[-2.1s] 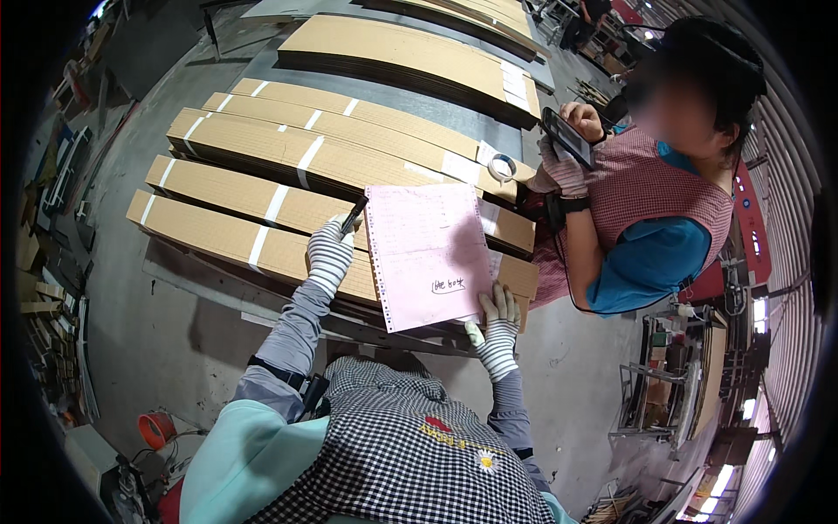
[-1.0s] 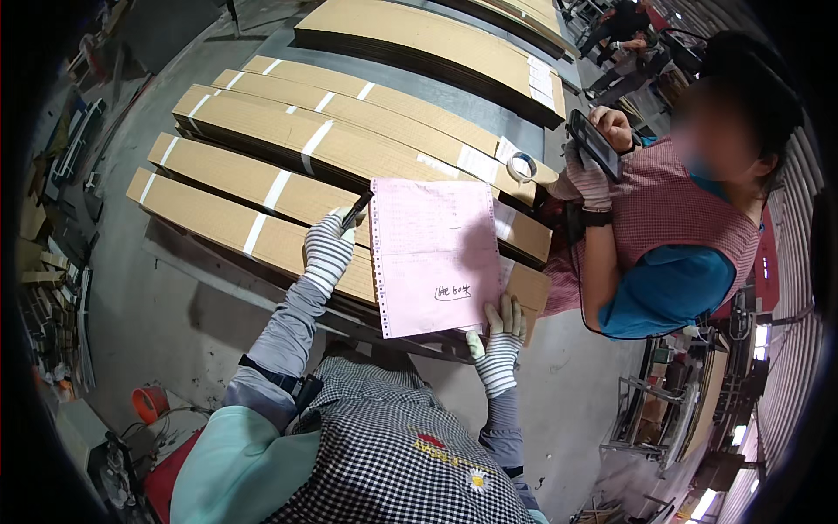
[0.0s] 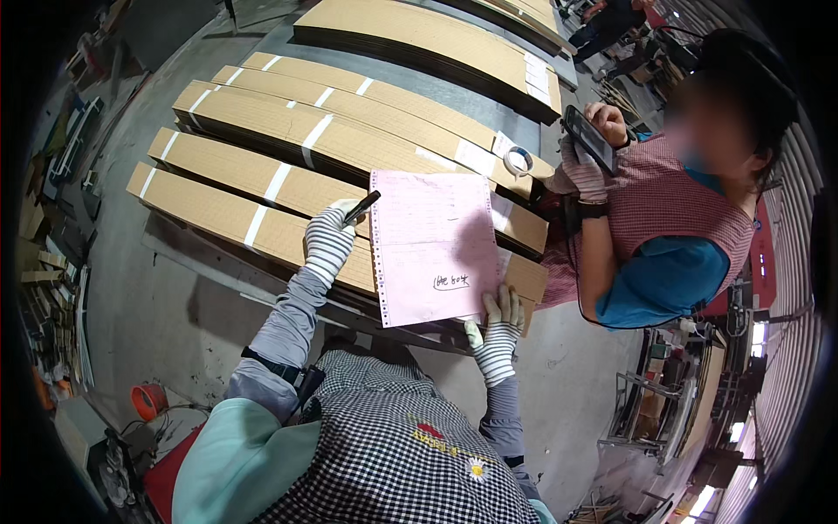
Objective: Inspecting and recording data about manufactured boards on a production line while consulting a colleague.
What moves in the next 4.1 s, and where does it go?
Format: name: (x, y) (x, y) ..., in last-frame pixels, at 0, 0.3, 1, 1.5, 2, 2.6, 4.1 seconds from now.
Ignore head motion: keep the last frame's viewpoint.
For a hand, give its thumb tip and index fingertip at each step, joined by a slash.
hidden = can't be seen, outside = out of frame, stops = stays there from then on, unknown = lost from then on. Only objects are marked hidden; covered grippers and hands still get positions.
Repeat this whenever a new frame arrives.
black marker pen: (361, 207) (361, 205) (360, 204) (360, 204) (360, 204) (360, 203) (454, 198)
left hand: (346, 219)/(359, 207) (346, 220)/(359, 206) (347, 217)/(358, 206) (349, 214)/(359, 204) (349, 220)/(360, 205) (350, 218)/(360, 205) (449, 206)/(437, 201)

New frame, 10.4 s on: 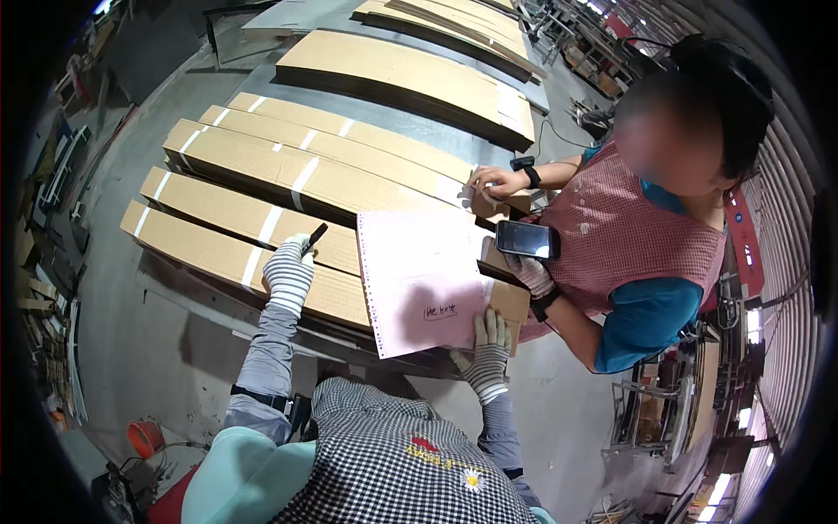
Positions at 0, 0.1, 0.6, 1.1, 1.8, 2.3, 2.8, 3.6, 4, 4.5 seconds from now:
black marker pen: (314, 238) (317, 237) (307, 237) (306, 240) (308, 237) (310, 236) (310, 237) (227, 293) (232, 335) (208, 337)
right hand: (453, 353)/(479, 314) (455, 355)/(482, 318) (450, 353)/(475, 315) (448, 355)/(474, 318) (452, 355)/(477, 317) (453, 354)/(478, 316) (454, 354)/(478, 316) (453, 356)/(479, 317) (463, 331)/(476, 302) (406, 277)/(425, 277)

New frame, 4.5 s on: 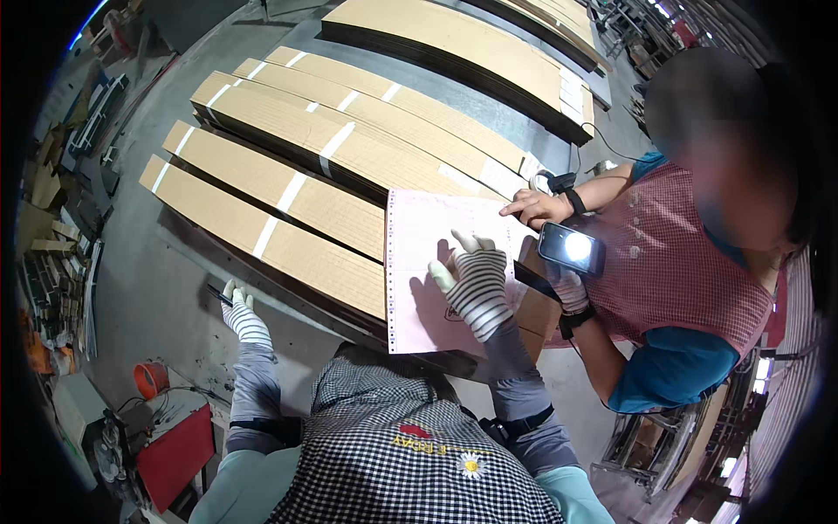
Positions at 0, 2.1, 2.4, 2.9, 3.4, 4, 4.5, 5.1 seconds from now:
black marker pen: (220, 296) (277, 201) (279, 200) (276, 197) (273, 193) (275, 195) (358, 168) (388, 173)
left hand: (235, 289)/(229, 281) (298, 201)/(300, 189) (303, 202)/(305, 191) (301, 199)/(304, 190) (297, 196)/(301, 188) (301, 197)/(306, 189) (370, 184)/(374, 180) (396, 198)/(383, 184)
right hand: (434, 269)/(454, 271) (502, 330)/(517, 315) stops

